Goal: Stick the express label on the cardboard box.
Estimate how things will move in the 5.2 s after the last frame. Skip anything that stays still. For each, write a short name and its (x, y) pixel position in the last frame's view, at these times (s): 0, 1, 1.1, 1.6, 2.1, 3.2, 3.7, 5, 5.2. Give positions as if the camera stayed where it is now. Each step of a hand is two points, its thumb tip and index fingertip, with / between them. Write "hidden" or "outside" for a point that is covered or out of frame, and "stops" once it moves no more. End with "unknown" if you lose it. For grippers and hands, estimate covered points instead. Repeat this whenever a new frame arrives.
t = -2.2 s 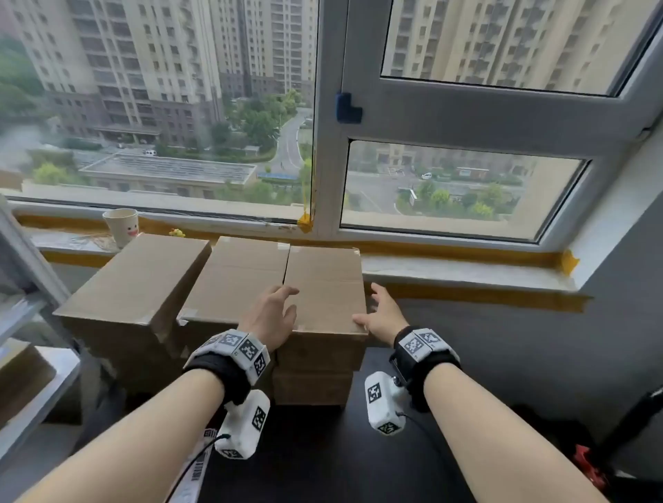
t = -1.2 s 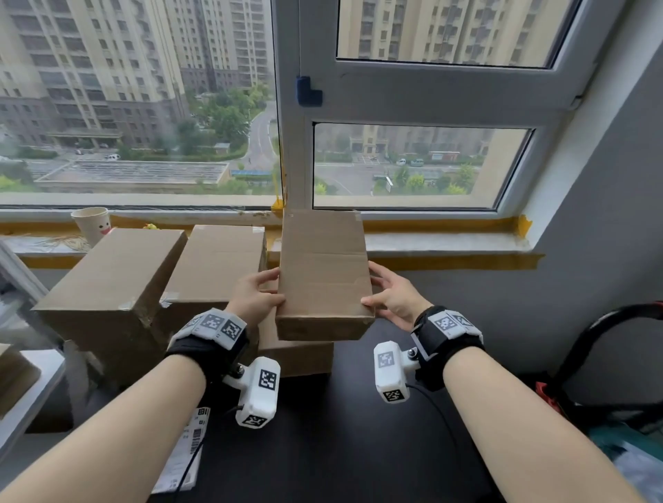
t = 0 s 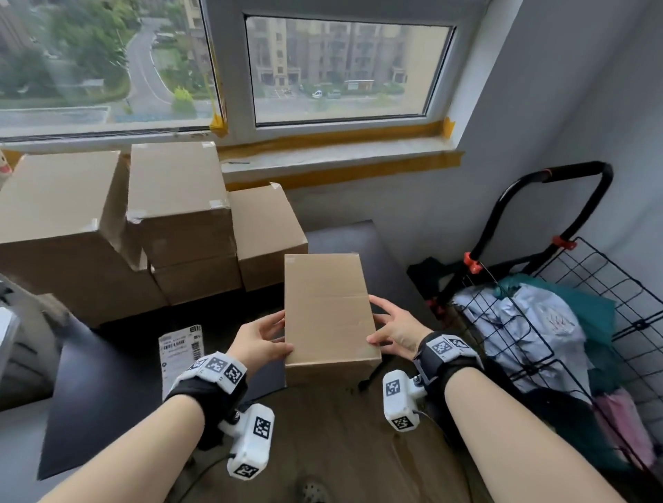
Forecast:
white express label: (181, 358) (181, 358) (181, 358) (181, 358) (181, 358) (159, 333) (150, 303) (159, 304) (161, 307)
left hand: (291, 352)/(286, 316) (252, 306)/(250, 293) (226, 307)/(225, 297) (126, 386)/(132, 374) (160, 403)/(165, 376) (129, 329)/(117, 311) (140, 299)/(154, 299) (157, 311)/(156, 315) (135, 316)/(134, 319)
right hand: (373, 345)/(363, 299) (325, 292)/(321, 278) (301, 293)/(297, 281) (185, 356)/(188, 346) (188, 390)/(183, 366) (168, 319)/(168, 321) (140, 309)/(139, 303) (162, 308)/(160, 314) (177, 301)/(172, 307)

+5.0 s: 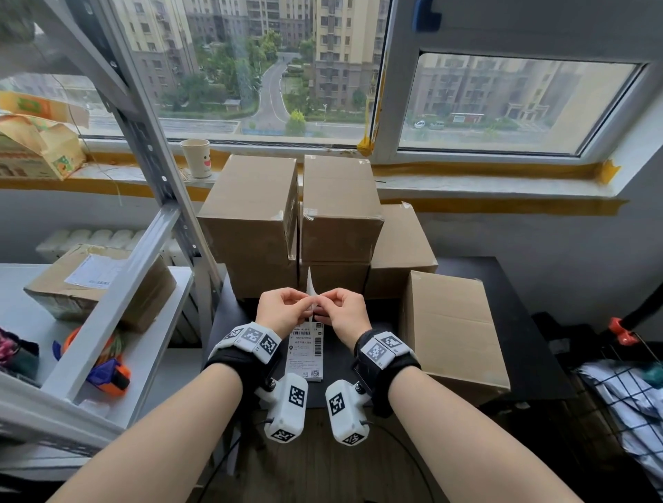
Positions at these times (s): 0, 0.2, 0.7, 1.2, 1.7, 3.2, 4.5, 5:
white express label: (311, 292) (309, 295) (335, 301) (374, 304) (343, 298) (434, 286) (452, 324) (448, 325)
translucent backing paper: hidden hidden (286, 307) (281, 333) (300, 351) hidden (267, 360) (267, 360)
left hand: (315, 298)/(312, 301) (294, 297)/(295, 300) (254, 309)/(259, 309) (259, 334)/(264, 333) (276, 343)/(281, 344) (420, 297)/(419, 295) (439, 330)/(433, 326) (432, 331)/(406, 306)
right hand: (317, 297)/(316, 301) (327, 294)/(324, 298) (366, 293)/(361, 295) (378, 289)/(373, 295) (365, 299)/(361, 303) (457, 295)/(458, 298) (467, 326)/(469, 331) (453, 318)/(458, 295)

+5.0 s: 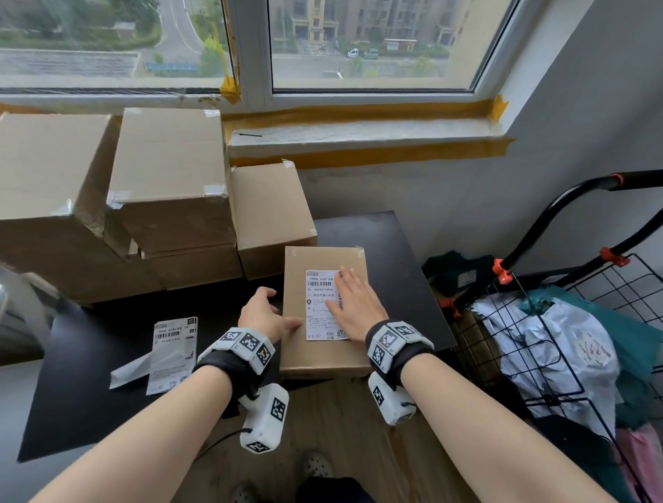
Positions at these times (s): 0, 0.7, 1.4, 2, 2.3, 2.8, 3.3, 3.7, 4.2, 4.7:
small cardboard box: (325, 310) (325, 310) (325, 310) (325, 310) (325, 310) (339, 317) (388, 242) (382, 211) (385, 206) (379, 213)
white express label: (325, 305) (325, 305) (325, 305) (325, 305) (325, 305) (342, 308) (387, 235) (380, 202) stops
left hand: (302, 318)/(277, 292) (301, 320)/(292, 304) (298, 321)/(287, 302) (297, 322)/(288, 300) (298, 322)/(289, 301) (302, 350)/(300, 314) (364, 274)/(356, 250) (357, 241)/(349, 216) (367, 216)/(355, 208) (339, 169)/(325, 176)
right hand: (326, 298)/(336, 269) (318, 310)/(323, 282) (338, 362)/(338, 329) (324, 314)/(333, 288) (333, 343)/(333, 313) (377, 349)/(387, 318) (426, 270)/(426, 242) (417, 230)/(415, 210) (414, 216)/(414, 204) (379, 180)/(376, 181)

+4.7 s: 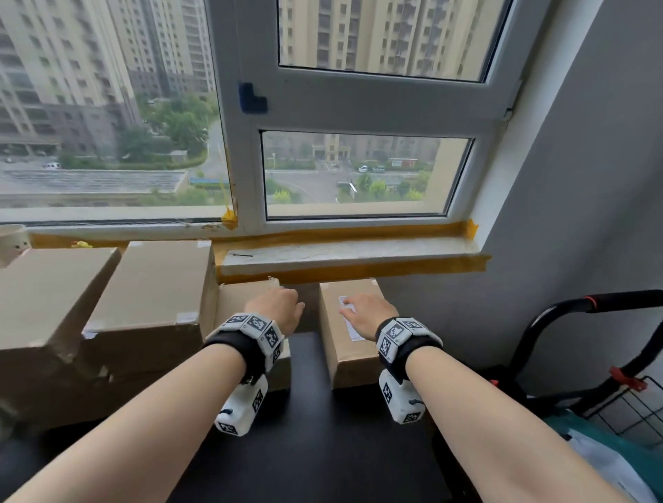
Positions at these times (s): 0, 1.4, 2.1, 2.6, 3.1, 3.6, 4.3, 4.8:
cardboard box with taped corners: (150, 301) (169, 294) (191, 352) (229, 420) (261, 453) (256, 453) (260, 444) (268, 438)
left hand: (303, 297)/(292, 301) (101, 314)/(95, 296) (98, 396)/(106, 359) (125, 498)/(155, 428) outside/(191, 455) outside/(201, 454) (201, 495)/(203, 444) outside/(111, 485)
right hand: (343, 305)/(344, 304) (185, 311)/(199, 287) (197, 406)/(230, 338) (248, 494)/(269, 409) outside/(304, 441) outside/(299, 445) (286, 478)/(297, 431) (170, 479)/(181, 455)

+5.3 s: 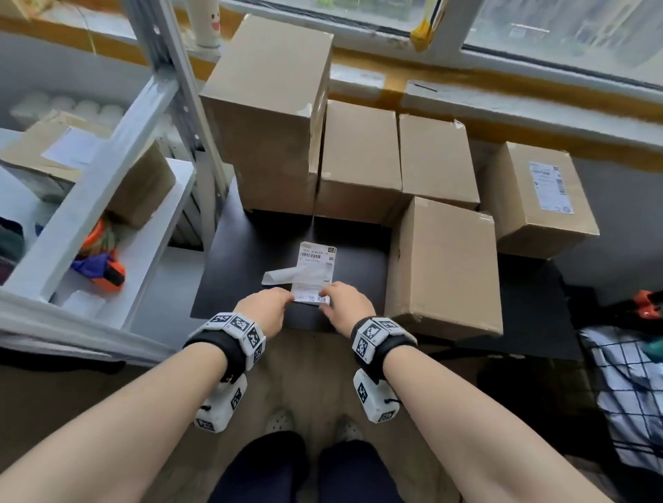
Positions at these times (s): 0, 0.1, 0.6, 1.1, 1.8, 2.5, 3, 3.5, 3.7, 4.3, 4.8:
white express label: (314, 273) (314, 273) (314, 273) (316, 272) (314, 253) (308, 224) (310, 234) (339, 234) (345, 230) (355, 211) (347, 205)
translucent backing paper: hidden hidden hidden hidden hidden hidden hidden (296, 246) (294, 248) (296, 259) (304, 259)
left hand: (282, 305)/(296, 298) (283, 307)/(298, 295) (293, 296)/(305, 273) (298, 287)/(299, 286) (312, 261)/(313, 261) (309, 233)/(312, 239) (298, 242)/(300, 244) (270, 252)/(274, 250) (262, 255)/(266, 252) (269, 252)/(267, 248) (322, 192)/(328, 213)
right hand: (323, 302)/(320, 293) (321, 304)/(318, 293) (313, 300)/(314, 284) (312, 301)/(315, 290) (323, 256)/(326, 259) (307, 243)/(306, 238) (322, 246)/(319, 249) (366, 235)/(360, 236) (375, 227)/(368, 229) (366, 214)/(363, 220) (367, 226)/(367, 227)

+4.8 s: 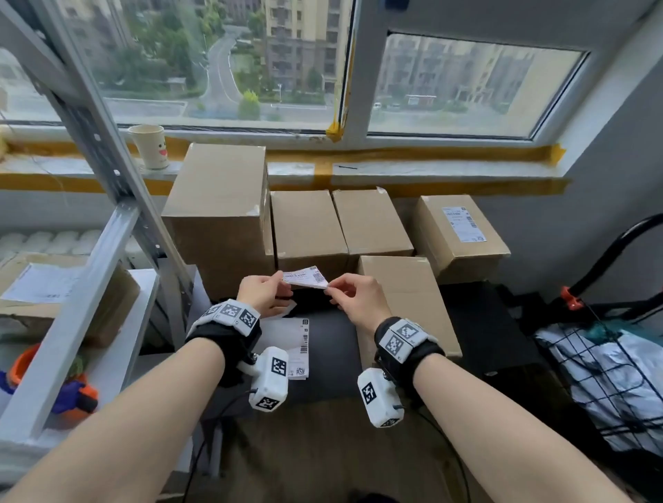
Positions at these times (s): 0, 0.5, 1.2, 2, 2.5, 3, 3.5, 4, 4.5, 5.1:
white express label: (305, 278) (366, 272) (414, 299) (410, 302) stops
left hand: (282, 271)/(290, 288) (347, 287)/(349, 287) (400, 314)/(390, 302) (394, 306)/(390, 306) (391, 320)/(371, 297) (390, 328)/(367, 302) (389, 326)/(369, 305) stops
right hand: (326, 291)/(326, 292) (392, 305)/(393, 288) (426, 304)/(430, 310) (421, 303)/(423, 311) (405, 298)/(405, 278) (401, 298)/(404, 274) (402, 327)/(394, 302) (398, 349)/(395, 320) (435, 347)/(429, 323) (427, 311)/(433, 288)

